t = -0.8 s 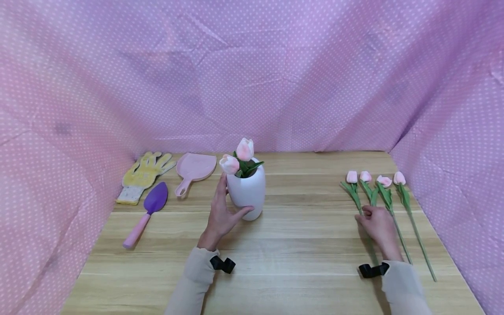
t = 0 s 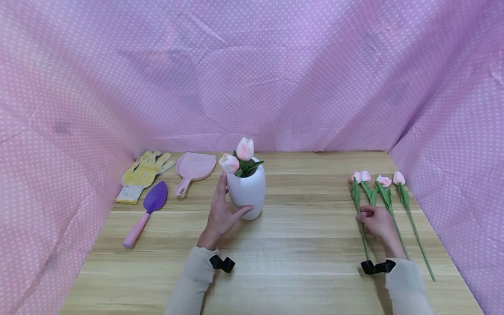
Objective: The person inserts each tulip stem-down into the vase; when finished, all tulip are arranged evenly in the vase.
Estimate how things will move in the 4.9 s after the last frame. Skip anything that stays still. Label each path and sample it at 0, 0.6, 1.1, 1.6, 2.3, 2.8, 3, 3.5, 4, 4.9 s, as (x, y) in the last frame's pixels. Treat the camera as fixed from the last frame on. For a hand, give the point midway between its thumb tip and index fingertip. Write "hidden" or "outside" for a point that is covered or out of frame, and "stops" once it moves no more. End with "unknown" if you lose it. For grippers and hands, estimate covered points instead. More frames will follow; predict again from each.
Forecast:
pink tulip with green stem: (358, 203) (355, 201) (355, 195) (354, 183) (351, 166) (355, 152) (357, 149) (363, 143) (369, 142) (349, 129)
right hand: (360, 214) (353, 211) (355, 204) (352, 192) (346, 176) (347, 161) (349, 156) (352, 147) (356, 143) (335, 128)

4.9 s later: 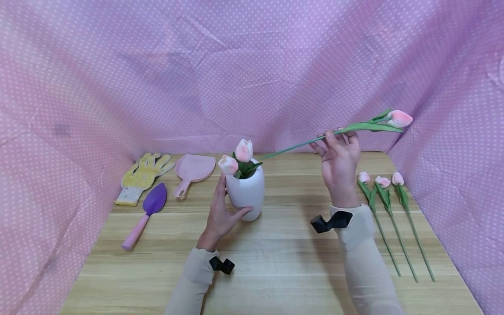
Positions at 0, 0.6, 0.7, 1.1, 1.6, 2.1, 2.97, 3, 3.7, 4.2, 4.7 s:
pink tulip with green stem: (346, 129) (324, 127) (320, 127) (300, 126) (282, 125) (273, 128) (275, 127) (275, 127) (251, 146) (256, 145) (256, 145)
right hand: (333, 129) (308, 128) (305, 128) (288, 128) (268, 135) (257, 144) (274, 124) (274, 124) (255, 148) (280, 145) (310, 148)

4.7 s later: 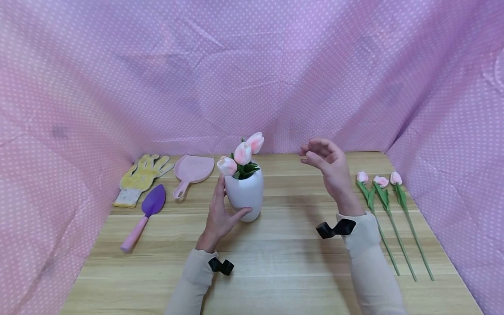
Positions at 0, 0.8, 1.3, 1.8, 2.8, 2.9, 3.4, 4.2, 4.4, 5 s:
pink tulip with green stem: (371, 204) (371, 204) (371, 204) (371, 204) (371, 204) (371, 204) (369, 202) (364, 202) stops
right hand: (308, 148) (357, 161) (374, 174) (383, 192) (376, 210) (376, 210) (374, 213) (370, 215) (369, 214) (362, 211)

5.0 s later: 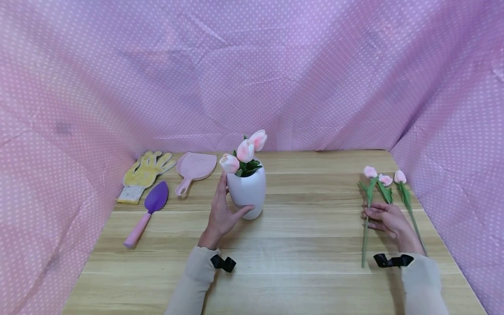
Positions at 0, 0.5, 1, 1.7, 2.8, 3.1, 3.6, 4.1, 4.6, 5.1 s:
pink tulip with green stem: (369, 199) (373, 197) (382, 192) (382, 190) (379, 172) (371, 164) (361, 151) (347, 139) (333, 133) (331, 130)
right hand: (366, 210) (369, 205) (376, 197) (376, 190) (371, 170) (363, 162) (348, 148) (333, 136) (318, 132) (315, 129)

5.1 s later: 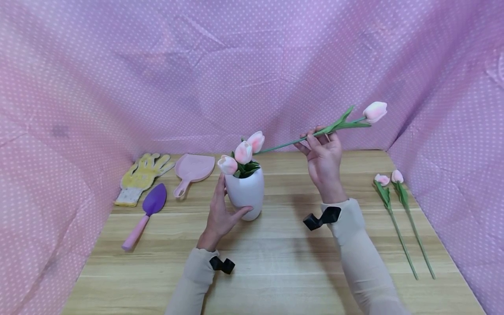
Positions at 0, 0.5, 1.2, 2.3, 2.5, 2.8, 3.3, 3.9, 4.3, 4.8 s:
pink tulip with green stem: (328, 130) (316, 125) (297, 126) (278, 129) (279, 129) (279, 128) (279, 127) (279, 127) (273, 129) (267, 134)
right hand: (312, 129) (299, 128) (281, 132) (261, 142) (261, 141) (269, 131) (288, 115) (291, 105) (281, 110) (270, 119)

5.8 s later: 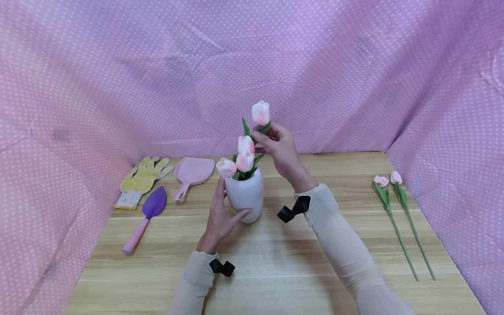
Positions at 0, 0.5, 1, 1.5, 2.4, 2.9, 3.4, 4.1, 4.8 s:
right hand: (252, 132) (248, 139) (251, 137) (251, 131) (326, 128) (375, 145) (404, 171) (405, 201) (396, 214)

